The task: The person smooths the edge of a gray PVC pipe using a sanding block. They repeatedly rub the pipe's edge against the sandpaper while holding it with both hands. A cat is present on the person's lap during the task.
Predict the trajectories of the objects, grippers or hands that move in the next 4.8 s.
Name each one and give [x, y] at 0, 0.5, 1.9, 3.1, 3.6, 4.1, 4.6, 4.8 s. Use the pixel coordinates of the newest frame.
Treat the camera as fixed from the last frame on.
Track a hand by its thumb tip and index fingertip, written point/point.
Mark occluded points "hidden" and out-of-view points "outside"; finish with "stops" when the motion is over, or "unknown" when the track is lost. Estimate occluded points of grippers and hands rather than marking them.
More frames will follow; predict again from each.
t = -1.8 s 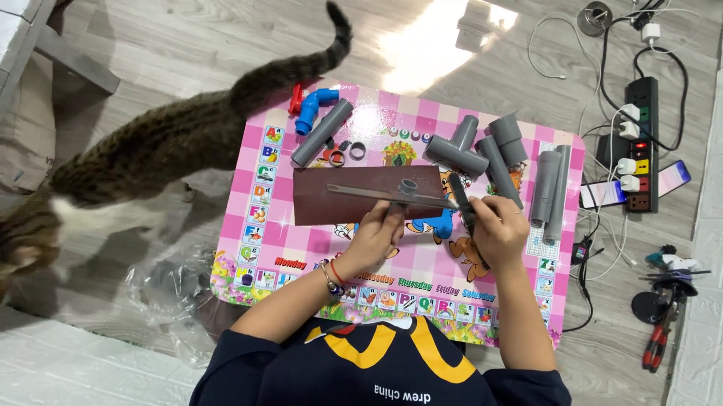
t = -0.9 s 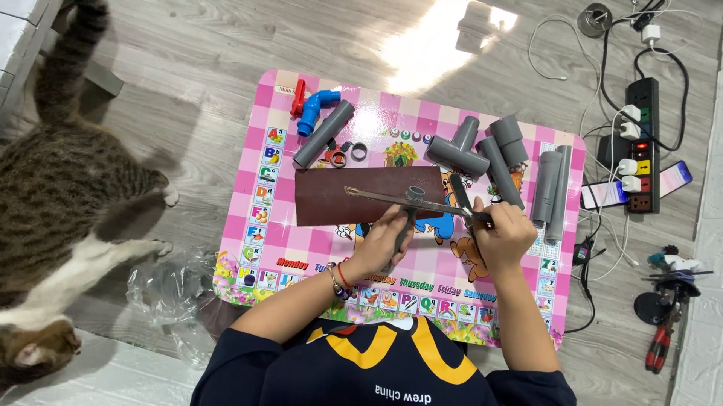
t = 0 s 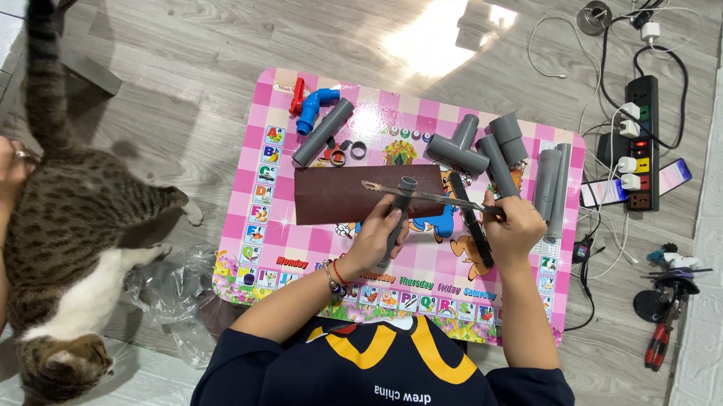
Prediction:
short gray PVC pipe: [396, 219] [382, 212] [396, 214] [382, 216] [390, 226] [393, 209] stops
long metal file with black handle: [435, 198] [421, 188] [433, 207] [450, 197] [435, 205] stops
left hand: [395, 209]/[411, 209] [379, 196]/[394, 199] [395, 220]/[409, 204] [380, 199]/[399, 209] [388, 206]/[413, 208] [388, 206]/[406, 204] [390, 218]/[409, 191] [389, 209]/[407, 188]
right hand: [490, 191]/[495, 213] [472, 192]/[480, 205] [486, 195]/[500, 226] [496, 191]/[509, 222] [484, 196]/[500, 227] [483, 197]/[494, 227] stops

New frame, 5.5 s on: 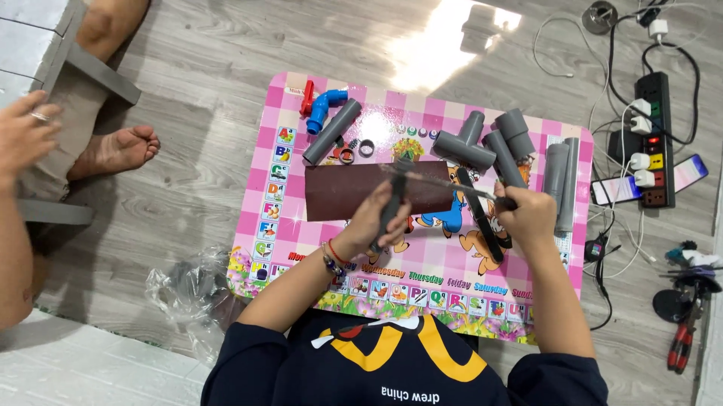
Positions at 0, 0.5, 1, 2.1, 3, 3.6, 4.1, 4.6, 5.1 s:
short gray PVC pipe: [391, 205] [394, 213] [400, 210] [416, 216] [418, 220] [413, 218] [411, 215] [352, 200] [392, 224]
long metal file with black handle: [450, 186] [441, 196] [429, 201] [415, 208] [411, 212] [420, 211] [410, 204] [451, 174] [440, 195]
left hand: [389, 188]/[410, 185] [394, 200]/[412, 208] [402, 212]/[407, 209] [415, 220]/[419, 220] [421, 227]/[422, 229] [418, 223]/[418, 231] [413, 220]/[421, 221] [342, 189]/[371, 205] [394, 209]/[411, 202]
right hand: [498, 185]/[512, 213] [492, 190]/[509, 222] [489, 192]/[500, 222] [468, 197]/[481, 226] [465, 199]/[476, 228] [465, 199]/[476, 227] [465, 204]/[475, 228] [499, 186]/[508, 216] [485, 191]/[499, 221]

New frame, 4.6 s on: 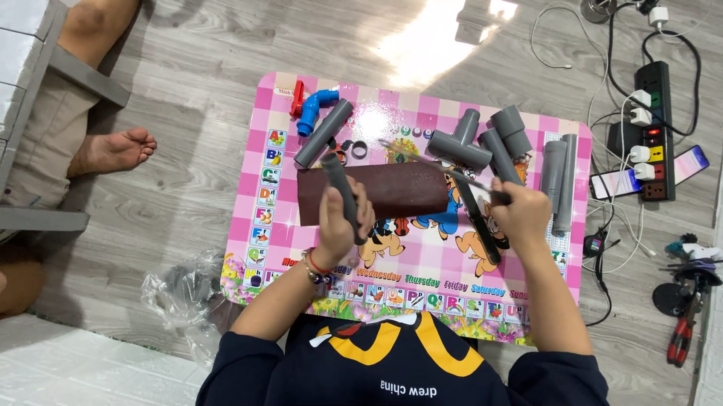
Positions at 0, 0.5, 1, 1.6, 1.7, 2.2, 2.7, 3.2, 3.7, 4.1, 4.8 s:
short gray PVC pipe: [345, 197] [387, 221] [405, 213] [405, 212] [406, 216] [404, 207] [402, 204] [386, 192] stops
long metal file with black handle: [446, 169] [436, 191] [417, 204] [412, 200] [413, 205] [413, 192] [409, 183] [433, 161] [432, 145] [428, 150] [420, 146]
left hand: [335, 187]/[365, 202] [389, 205]/[406, 198] [409, 225]/[407, 216] [412, 220]/[404, 212] [411, 222]/[406, 216] [411, 215]/[403, 200] [412, 206]/[407, 203] [386, 194]/[393, 199] [390, 199]/[397, 202] [386, 197]/[394, 199] [388, 195]/[396, 193]
right hand: [495, 181]/[504, 211] [481, 186]/[495, 217] [481, 189]/[490, 217] [469, 193]/[479, 219] [470, 191]/[481, 218] [463, 221]/[472, 236] [463, 200]/[475, 221] [473, 213]/[479, 210] [476, 207]/[469, 187] [473, 208]/[466, 187] [463, 212]/[457, 193]

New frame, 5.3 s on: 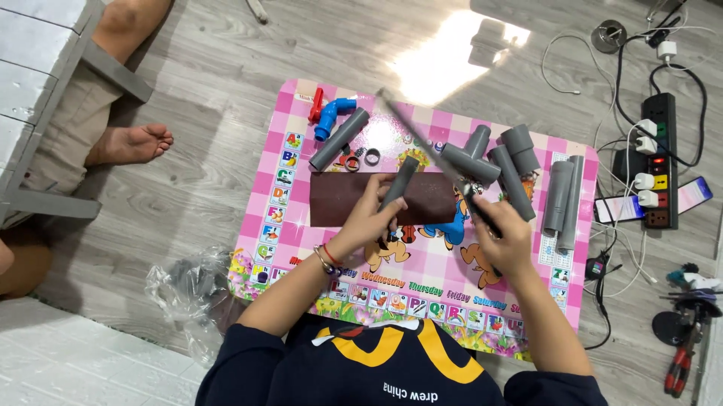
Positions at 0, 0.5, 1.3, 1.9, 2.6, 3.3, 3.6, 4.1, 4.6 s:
long metal file with black handle: [436, 159] [441, 150] [422, 163] [420, 160] [415, 173] [436, 174] [456, 130] [418, 173] [407, 172]
left hand: [399, 199]/[394, 177] [394, 196]/[397, 189] [391, 194]/[397, 189] [384, 187]/[389, 189] [388, 189]/[391, 190] [387, 189]/[389, 181] [396, 195]/[395, 176] [399, 202]/[403, 180] [408, 208]/[406, 190]
right hand: [474, 216]/[472, 197] [480, 211]/[476, 192] [465, 214]/[459, 198] [465, 209]/[460, 192] [466, 212]/[460, 195] [479, 213]/[473, 200] [488, 208]/[484, 192] [481, 203]/[474, 191] [470, 204]/[466, 193]

